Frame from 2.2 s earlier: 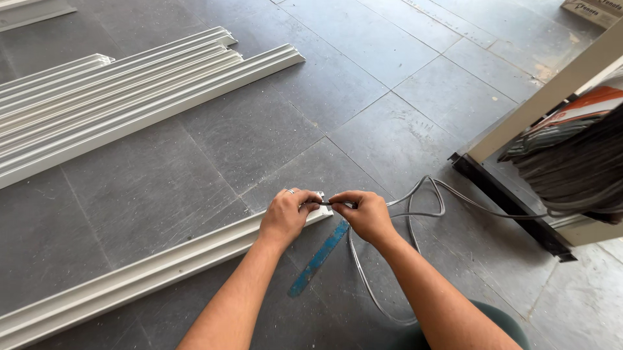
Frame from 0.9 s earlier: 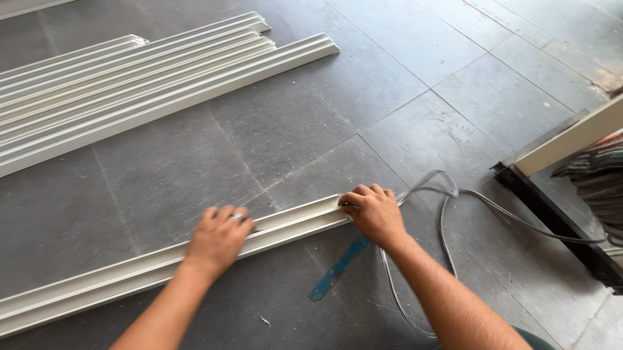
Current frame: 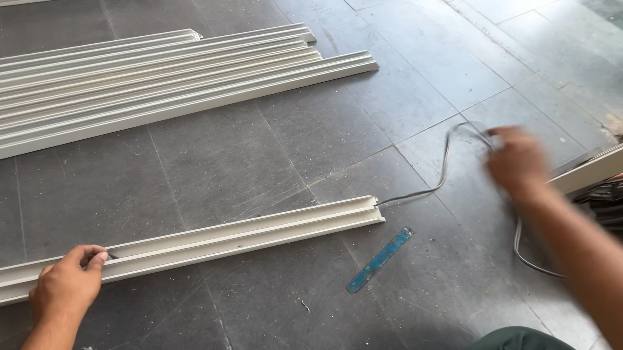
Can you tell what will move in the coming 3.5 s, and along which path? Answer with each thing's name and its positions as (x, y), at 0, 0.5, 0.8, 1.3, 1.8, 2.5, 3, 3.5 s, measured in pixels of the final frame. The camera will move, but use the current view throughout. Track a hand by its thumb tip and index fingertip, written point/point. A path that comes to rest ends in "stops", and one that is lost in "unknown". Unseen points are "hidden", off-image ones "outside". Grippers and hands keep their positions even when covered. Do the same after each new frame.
long white aluminium channel: (195, 247) (173, 251) (186, 249) (228, 239) (239, 235) (198, 247) (252, 229) (264, 225)
grey sealing strip: (450, 136) (435, 140) (433, 140) (448, 132) (467, 143) (455, 143) (472, 136) (510, 149)
left hand: (104, 253)/(98, 254) (114, 254)/(93, 249) (94, 262)/(72, 247) (69, 274)/(49, 265) (74, 268)/(57, 265) (53, 274)/(34, 266) (56, 276)/(39, 275) (69, 270)/(53, 270)
right hand: (494, 153)/(483, 143) (268, 232)/(266, 227) (298, 223)/(300, 218) (406, 199)/(426, 194) (420, 192)/(422, 184) (268, 226)/(268, 223) (398, 190)/(405, 185) (440, 176)/(477, 160)

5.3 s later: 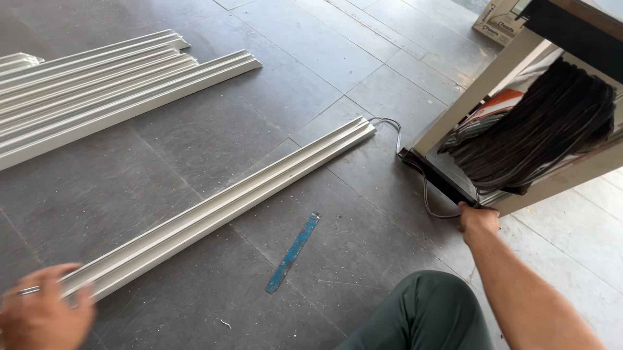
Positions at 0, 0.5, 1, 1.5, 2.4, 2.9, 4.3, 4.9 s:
grey sealing strip: (424, 190) (372, 192) (327, 212) (316, 212) (246, 265) (204, 276) outside (345, 226)
right hand: (462, 204)/(484, 213) (333, 216)/(334, 218) (442, 169)/(435, 158) (273, 238)/(264, 248) (265, 277)/(258, 274) outside (343, 262)/(325, 254) (306, 284)/(301, 271)

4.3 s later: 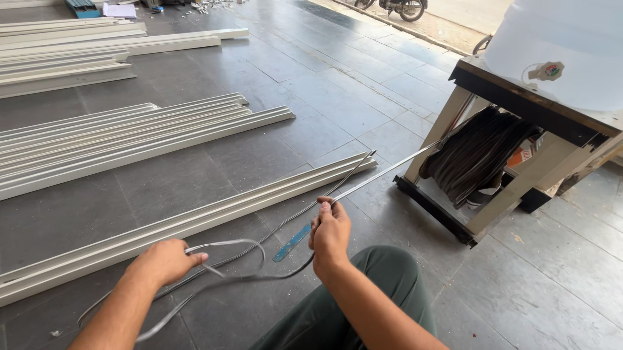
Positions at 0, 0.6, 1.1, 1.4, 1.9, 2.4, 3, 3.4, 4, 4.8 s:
grey sealing strip: (263, 272) (332, 207) (337, 166) (361, 159) (380, 132) (430, 190) (433, 185) (451, 193) (445, 179) (419, 219)
spool of dark sealing strip: (477, 154) (477, 154) (498, 150) (486, 142) (498, 132) (486, 142) (477, 158) (501, 143) (471, 163) (479, 180)
left hand: (207, 254)/(185, 253) (337, 199)/(338, 207) (329, 157)/(337, 167) (358, 147)/(364, 154) (388, 96)/(396, 101) (407, 169)/(410, 170) (413, 180)/(412, 184) (457, 124)/(444, 118) (437, 149)/(436, 144) (417, 199)/(404, 204)
right hand: (326, 204)/(317, 200) (307, 239)/(306, 234) (448, 145)/(451, 156) (423, 175)/(426, 182) (443, 126)/(452, 136) (472, 108)/(465, 104) (508, 105)/(515, 99) (485, 131)/(486, 120) (531, 118)/(530, 109) (477, 175)/(461, 165)

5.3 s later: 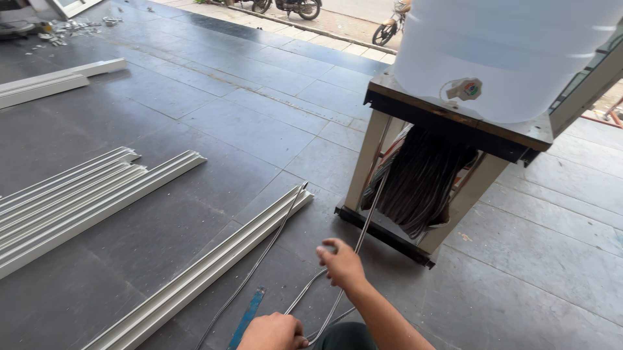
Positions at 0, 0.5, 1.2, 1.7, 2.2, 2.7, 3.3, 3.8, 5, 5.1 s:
long white aluminium channel: (204, 270) (204, 270) (204, 270) (204, 270) outside outside outside outside outside outside
grey sealing strip: (311, 287) (244, 285) stops
left hand: (306, 344)/(298, 339) outside outside outside outside outside outside outside outside outside
right hand: (317, 253)/(324, 245) (255, 334)/(251, 314) (226, 262)/(231, 233) outside (144, 335)/(142, 306) outside outside outside stops

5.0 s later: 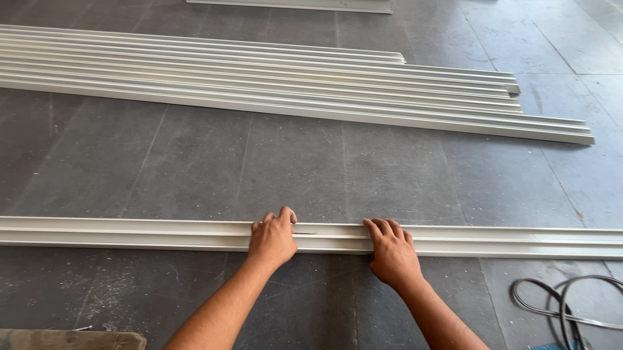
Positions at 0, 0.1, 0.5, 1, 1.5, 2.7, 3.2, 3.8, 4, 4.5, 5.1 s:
long white aluminium channel: (316, 237) (309, 238) (313, 239) (317, 240) (307, 237) (315, 237) (294, 236) (250, 229) (243, 228) stops
left hand: (283, 235)/(290, 221) (285, 235)/(290, 220) (293, 230)/(288, 219) (294, 237)/(308, 221) (225, 224)/(232, 213) (279, 233)/(284, 221) (268, 229)/(261, 226) (244, 233)/(241, 229) stops
right hand: (381, 255)/(368, 219) (380, 255)/(368, 218) (384, 256)/(368, 220) (382, 257)/(367, 218) (378, 255)/(365, 217) (383, 255)/(367, 217) (340, 244)/(338, 227) (286, 229)/(277, 228) (285, 230)/(281, 229) (286, 230)/(285, 228) (298, 225)/(299, 225)

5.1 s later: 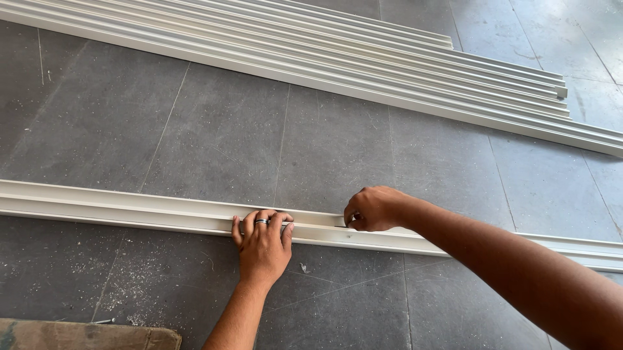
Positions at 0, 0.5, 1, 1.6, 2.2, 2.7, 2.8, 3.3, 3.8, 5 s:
long white aluminium channel: (311, 228) (312, 227) (312, 227) (315, 228) (322, 228) (325, 229) (325, 230) (394, 234) (401, 236) (301, 227)
blue metal blade: outside outside outside outside outside outside outside outside outside (369, 215)
left hand: (292, 226)/(287, 220) (292, 226)/(287, 219) (291, 226)/(288, 220) (293, 226)/(289, 219) (292, 226)/(288, 219) (292, 227)/(289, 226) (289, 227)/(288, 226) (290, 226)/(288, 223) (287, 225)/(286, 222) (258, 225)/(240, 217)
right hand: (350, 222)/(349, 221) (353, 220)/(352, 221) (337, 214)/(345, 221) (343, 226)/(336, 224) (390, 217)/(387, 217) (384, 235)/(383, 230) (378, 235)/(368, 228) (445, 258)/(431, 243) outside (383, 209)/(371, 210)

